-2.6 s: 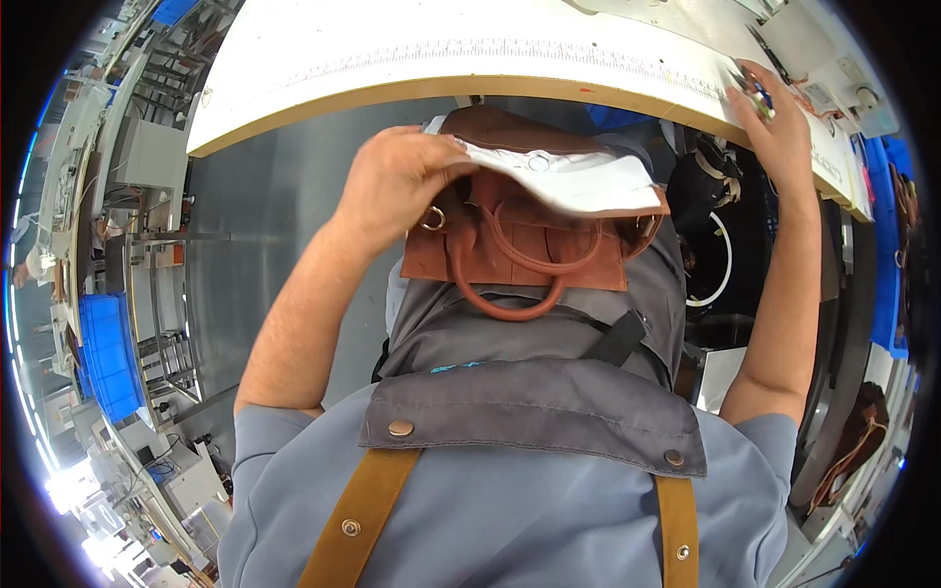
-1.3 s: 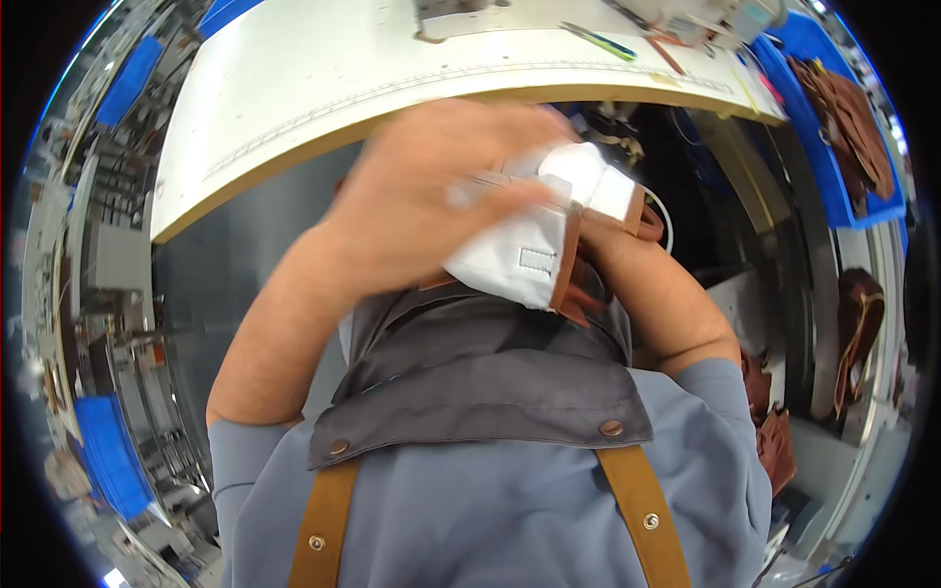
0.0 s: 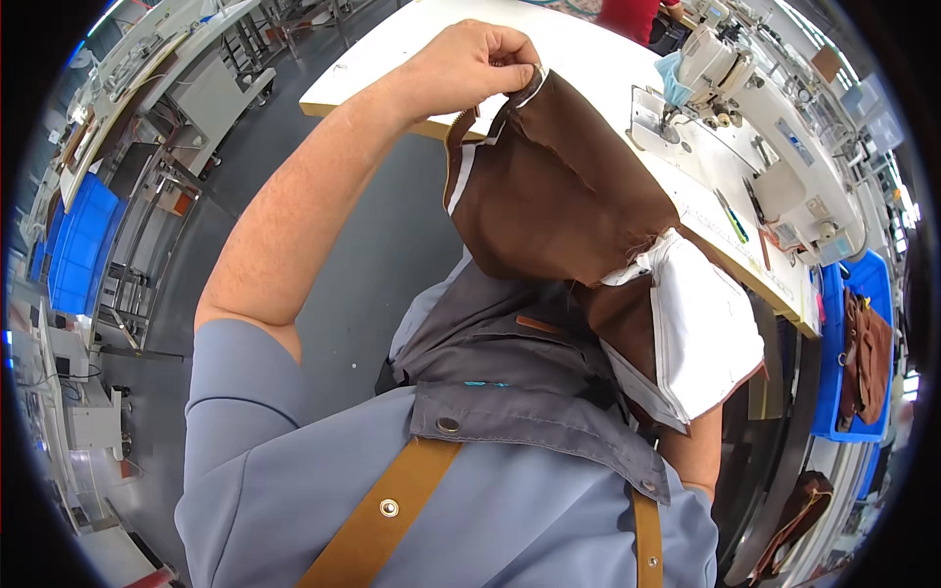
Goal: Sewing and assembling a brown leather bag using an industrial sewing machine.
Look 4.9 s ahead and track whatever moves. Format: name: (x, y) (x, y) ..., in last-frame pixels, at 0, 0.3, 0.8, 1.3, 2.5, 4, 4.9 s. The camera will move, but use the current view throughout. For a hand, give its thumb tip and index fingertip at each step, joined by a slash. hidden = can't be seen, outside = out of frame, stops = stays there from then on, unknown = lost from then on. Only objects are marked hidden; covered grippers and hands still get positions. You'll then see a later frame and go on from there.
brown leather bag with zippered lining: (595, 235) (589, 209) (563, 217) (578, 181) (624, 214) (640, 240) (645, 211)
left hand: (530, 75)/(531, 80) (504, 24)/(504, 34) (660, 82)/(656, 71) (674, 89)/(687, 85) (592, 157)/(592, 135) (647, 214)/(656, 200) (674, 167)/(684, 155)
right hand: (692, 303)/(685, 279) (700, 282)/(686, 265) (667, 324)/(651, 324) (646, 202)/(653, 163) (661, 165)/(658, 138) (680, 235)/(686, 217) (696, 171)/(692, 143)

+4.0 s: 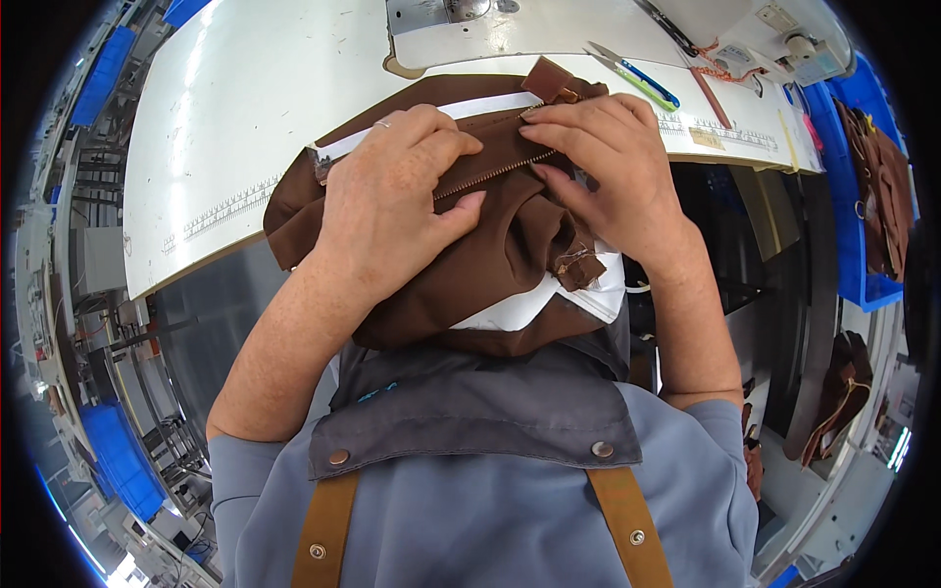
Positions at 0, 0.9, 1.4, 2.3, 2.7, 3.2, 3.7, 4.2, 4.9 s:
brown leather bag with zippered lining: (478, 228) (443, 212) (447, 213) (435, 216) (430, 212) (428, 219) (422, 213) (422, 216) (408, 212)
left hand: (471, 179)/(475, 148) (461, 91)/(463, 60) (471, 70)/(461, 64) (453, 102)/(455, 88) (315, 71)/(314, 81) (438, 111)/(433, 94) (403, 143)/(368, 130) (423, 117)/(413, 112) (386, 145)/(368, 134)
right hand: (548, 167)/(542, 141) (506, 71)/(477, 21) (504, 84)/(475, 20) (486, 80)/(468, 41) (489, 71)/(477, 38) (487, 73)/(471, 38) (463, 90)/(475, 65) (447, 99)/(435, 99) (425, 109)/(427, 93)

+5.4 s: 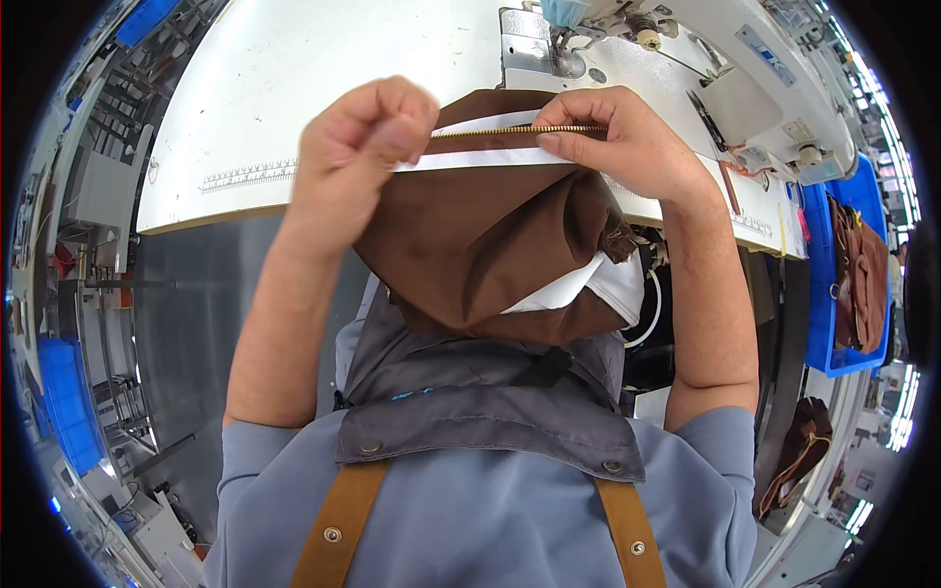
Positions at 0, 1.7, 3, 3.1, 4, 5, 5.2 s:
brown leather bag with zippered lining: (497, 220) (481, 225) (479, 232) (478, 232) (478, 233) (462, 230) (458, 242)
left hand: (421, 94)/(418, 119) (486, 166)/(467, 147) (459, 157)/(456, 154) (461, 156)/(457, 155) (482, 162)/(476, 150) (395, 211)/(366, 157) (386, 212)/(358, 160)
right hand: (545, 144)/(538, 141) (550, 142)/(524, 133) (504, 158)/(496, 138) (502, 159)/(495, 140) (506, 154)/(497, 152) (460, 158)/(481, 135) (388, 159)/(420, 142)

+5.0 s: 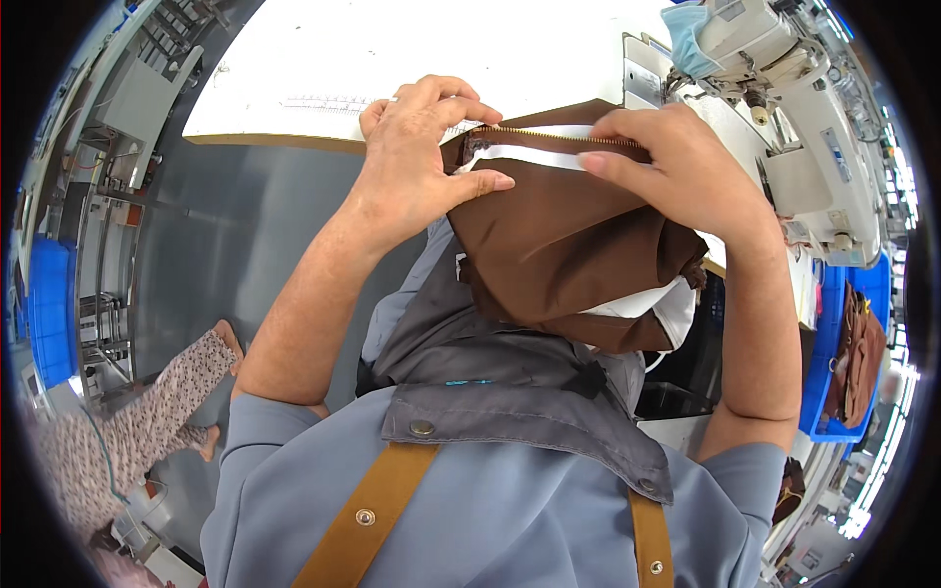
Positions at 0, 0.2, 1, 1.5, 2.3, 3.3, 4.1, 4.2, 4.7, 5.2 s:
brown leather bag with zippered lining: (570, 228) (560, 237) (551, 239) (556, 242) (554, 243) (556, 240) (575, 238) (578, 233) (619, 253) (589, 231)
left hand: (504, 190)/(488, 128) (491, 188)/(479, 128) (442, 159)/(447, 142) (457, 166)/(462, 164) (457, 166)/(458, 152) (450, 204)/(434, 164) (474, 178)/(467, 125) (467, 148)/(472, 136) (566, 270)/(589, 232) (471, 173)/(478, 126)
right hand: (595, 161)/(608, 146) (521, 138)/(545, 132) (488, 154)/(482, 158) (489, 165)/(485, 166) (489, 163)/(482, 168) (507, 158)/(500, 160) (601, 228)/(594, 215) (601, 300)/(593, 277) (597, 345)/(608, 319) (582, 192)/(542, 187)

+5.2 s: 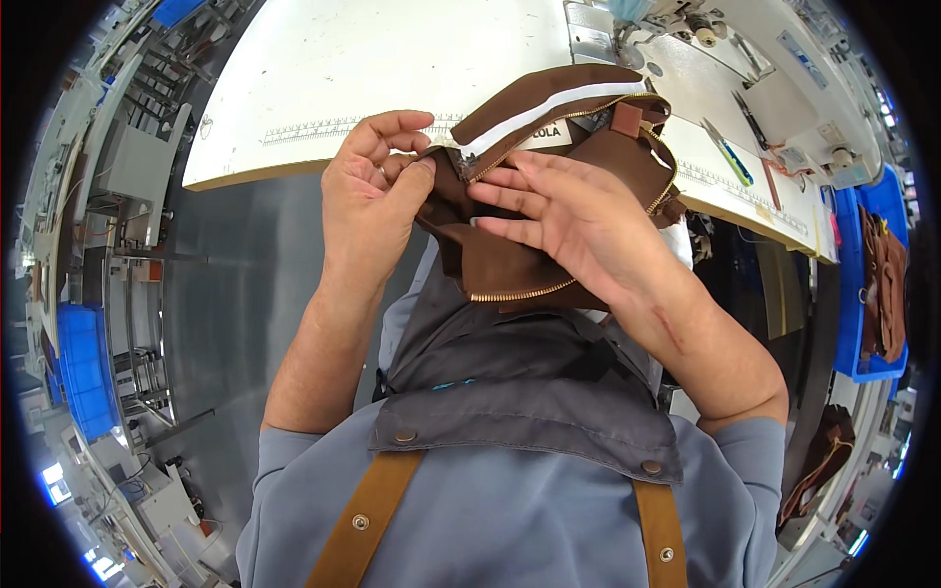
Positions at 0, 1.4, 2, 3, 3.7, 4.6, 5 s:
left hand: (427, 163)/(424, 120) (416, 38)/(425, 48) (523, 169)/(539, 124) (474, 76)/(457, 69) (481, 169)/(489, 159) (500, 171)/(513, 138) (496, 152)/(503, 130)
right hand: (530, 154)/(497, 160) (506, 189)/(518, 186) (518, 185)/(529, 151) (529, 176)/(534, 155) (517, 176)/(525, 157) (540, 168)/(531, 133) (560, 143)/(546, 142)

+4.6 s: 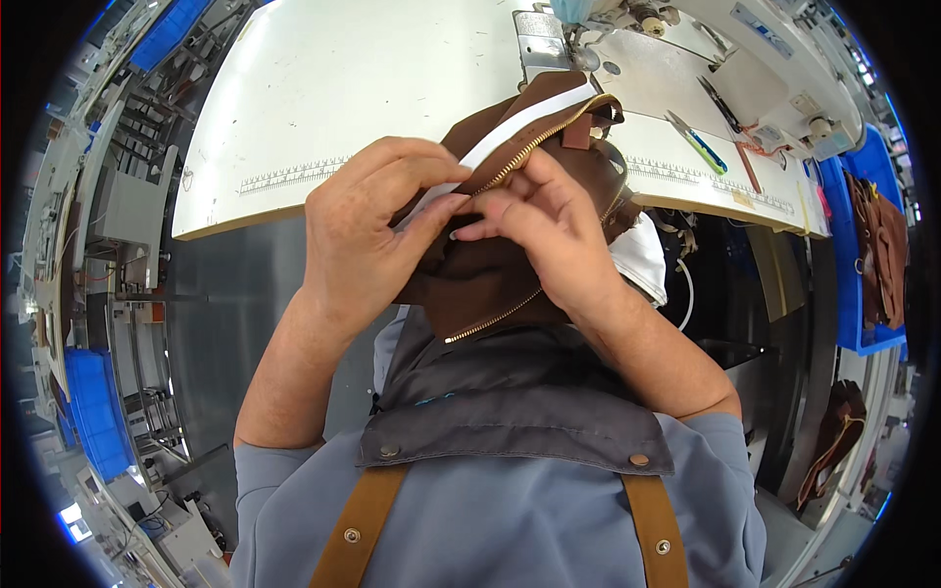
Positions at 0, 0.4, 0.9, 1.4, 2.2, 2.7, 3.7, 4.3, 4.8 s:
brown leather bag with zippered lining: (518, 209) (519, 208) (517, 210) (509, 209) (503, 207) (500, 211) (493, 206) (508, 207) (515, 207)
left hand: (451, 203)/(457, 170) (444, 186)/(447, 163) (477, 186)/(484, 167) (445, 160)/(445, 153) (430, 196)/(417, 149) (311, 99)/(293, 108) (388, 151)/(380, 127) (477, 85)/(477, 81) (522, 170)/(519, 146)
right hand: (488, 195)/(477, 160) (507, 166)/(495, 166) (509, 181)/(487, 180) (519, 169)/(489, 166) (512, 180)/(504, 186) (520, 181)/(511, 189) (504, 179)/(492, 156) (501, 190)/(497, 164) (499, 196)/(495, 169)

